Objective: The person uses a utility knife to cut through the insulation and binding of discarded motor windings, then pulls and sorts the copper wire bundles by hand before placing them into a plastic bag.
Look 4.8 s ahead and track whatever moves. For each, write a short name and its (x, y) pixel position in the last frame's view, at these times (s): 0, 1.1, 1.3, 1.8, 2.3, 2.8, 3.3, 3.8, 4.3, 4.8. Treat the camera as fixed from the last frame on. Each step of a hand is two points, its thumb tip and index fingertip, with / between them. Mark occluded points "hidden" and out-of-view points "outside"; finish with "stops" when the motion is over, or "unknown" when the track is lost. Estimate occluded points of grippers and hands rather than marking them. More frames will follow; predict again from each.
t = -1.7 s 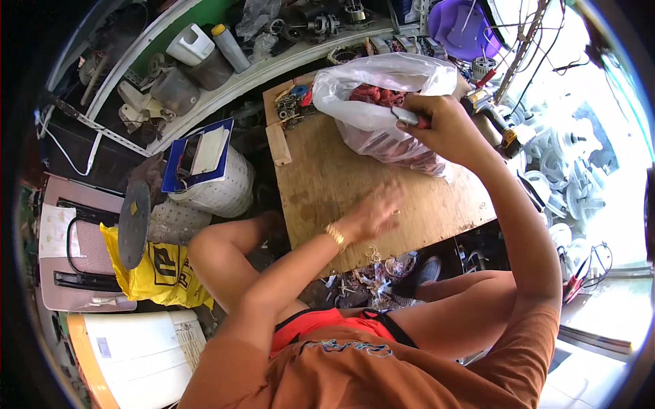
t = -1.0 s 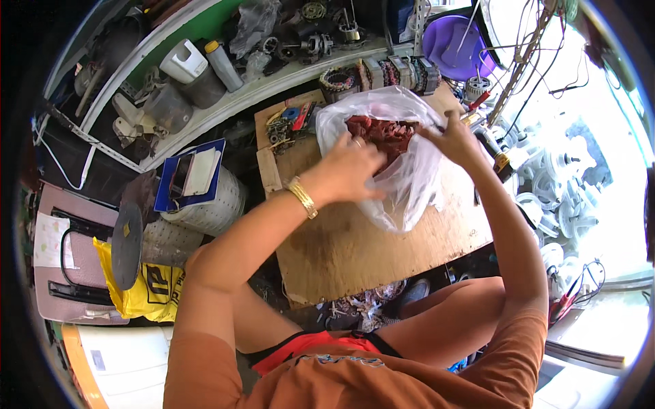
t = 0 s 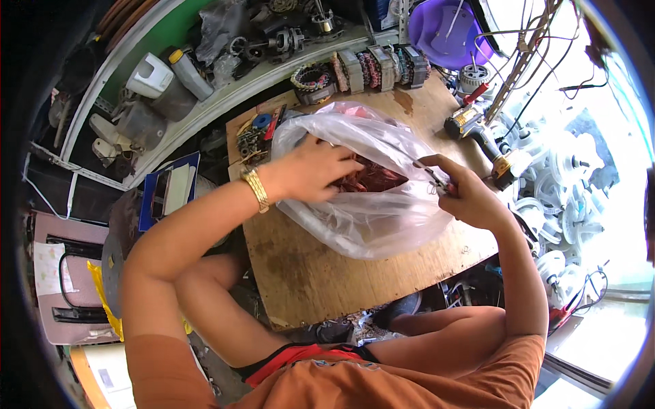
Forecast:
white plastic bag of copper wire: (363, 184) (364, 185) (361, 183) (352, 186) (363, 193) (338, 194) (332, 197) (333, 194) (348, 193) (348, 172)
red utility knife: (435, 178) (440, 184) (440, 182) (417, 212) (438, 201) (427, 194) stops
left hand: (337, 192)/(360, 175) (338, 206)/(355, 196) (350, 206)/(375, 197) (357, 216)/(360, 216) (344, 245)/(352, 238) (341, 242)/(350, 219) (332, 224)/(333, 218) (333, 226)/(343, 224) (321, 240)/(337, 227) (295, 122)/(301, 118)
right hand: (443, 199)/(422, 174) (442, 198)/(433, 165) (439, 199)/(427, 161) (424, 227)/(405, 201) (434, 221)/(423, 196) (429, 192)/(425, 170) (373, 274)/(369, 267) (381, 263)/(375, 258) (396, 184)/(394, 158) (327, 167)/(325, 141)

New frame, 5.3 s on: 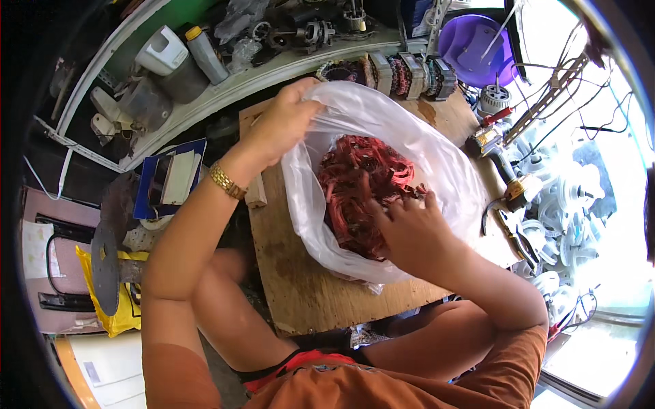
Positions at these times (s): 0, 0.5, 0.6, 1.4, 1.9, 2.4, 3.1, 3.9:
white plastic bag of copper wire: (377, 184) (364, 189) (361, 196) (366, 222) (374, 216) (383, 219) (385, 221) (373, 215)
left hand: (326, 102)/(334, 91) (304, 115)/(310, 100) (295, 123)/(300, 108) (307, 270)/(311, 232) (356, 217)/(361, 198) (361, 167)/(375, 161) (341, 197)/(353, 192) (311, 228)/(316, 199)
right hand: (380, 244)/(375, 203) (358, 224)/(351, 194) (368, 235)/(362, 202) (374, 244)/(369, 230) (374, 251)/(376, 233) (397, 269)/(396, 252) (399, 270)/(397, 245) (353, 194)/(348, 183)

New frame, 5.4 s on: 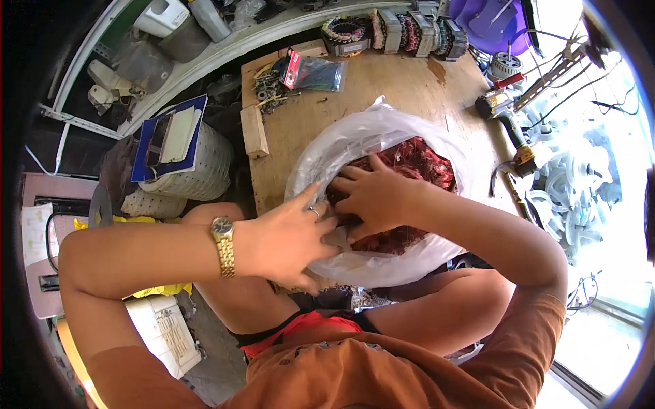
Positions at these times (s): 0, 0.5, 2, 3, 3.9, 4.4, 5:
white plastic bag of copper wire: (387, 194) (379, 209) (395, 235) (408, 230) (107, 352) (190, 237) (225, 150)
left hand: (317, 270)/(331, 240) (309, 270)/(311, 265) (368, 293)/(375, 282) (327, 199)/(317, 178) (127, 252)/(131, 216) (202, 193)/(210, 184) (227, 136)/(228, 132)
right hand: (356, 229)/(343, 207) (369, 238)/(355, 218) (395, 189)/(379, 180) (483, 198)/(501, 162) (90, 225)/(91, 208) (183, 180)/(176, 166) (352, 186)/(345, 176)

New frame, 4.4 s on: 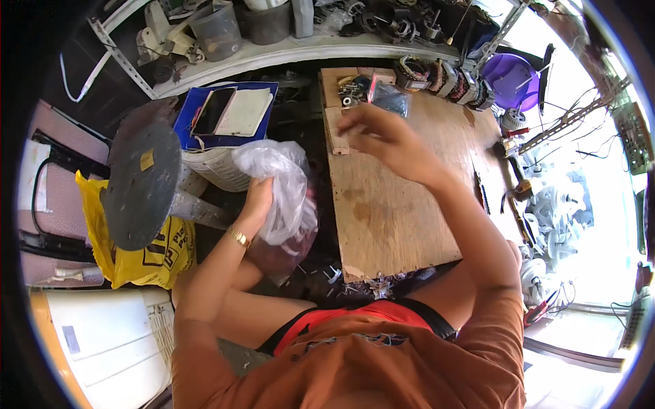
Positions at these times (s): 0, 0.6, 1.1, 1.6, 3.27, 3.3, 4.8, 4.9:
white plastic bag of copper wire: (283, 210) (289, 142) stops
left hand: (273, 173)/(280, 167) (281, 129)/(279, 126) (285, 152)/(283, 147) (229, 104)/(205, 101) (383, 393)/(404, 394) (384, 391)/(404, 392) outside outside
right hand: (350, 144)/(340, 129) (448, 187)/(441, 180) (420, 228)/(413, 213) (380, 225)/(392, 201) (452, 202)/(456, 196) (459, 199)/(464, 193) (443, 168)/(442, 157) (433, 153)/(431, 143)

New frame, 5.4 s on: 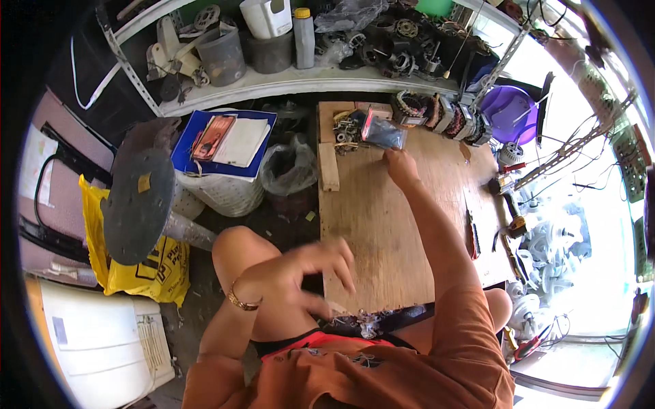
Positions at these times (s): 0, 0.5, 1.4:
small plastic packet with red header: (384, 131) (374, 126) (365, 116)
left hand: (333, 318)/(345, 295) (294, 188)/(292, 187) (318, 195)/(316, 195)
right hand: (387, 161)/(384, 155) (379, 133)/(381, 123) (379, 128)/(377, 119)

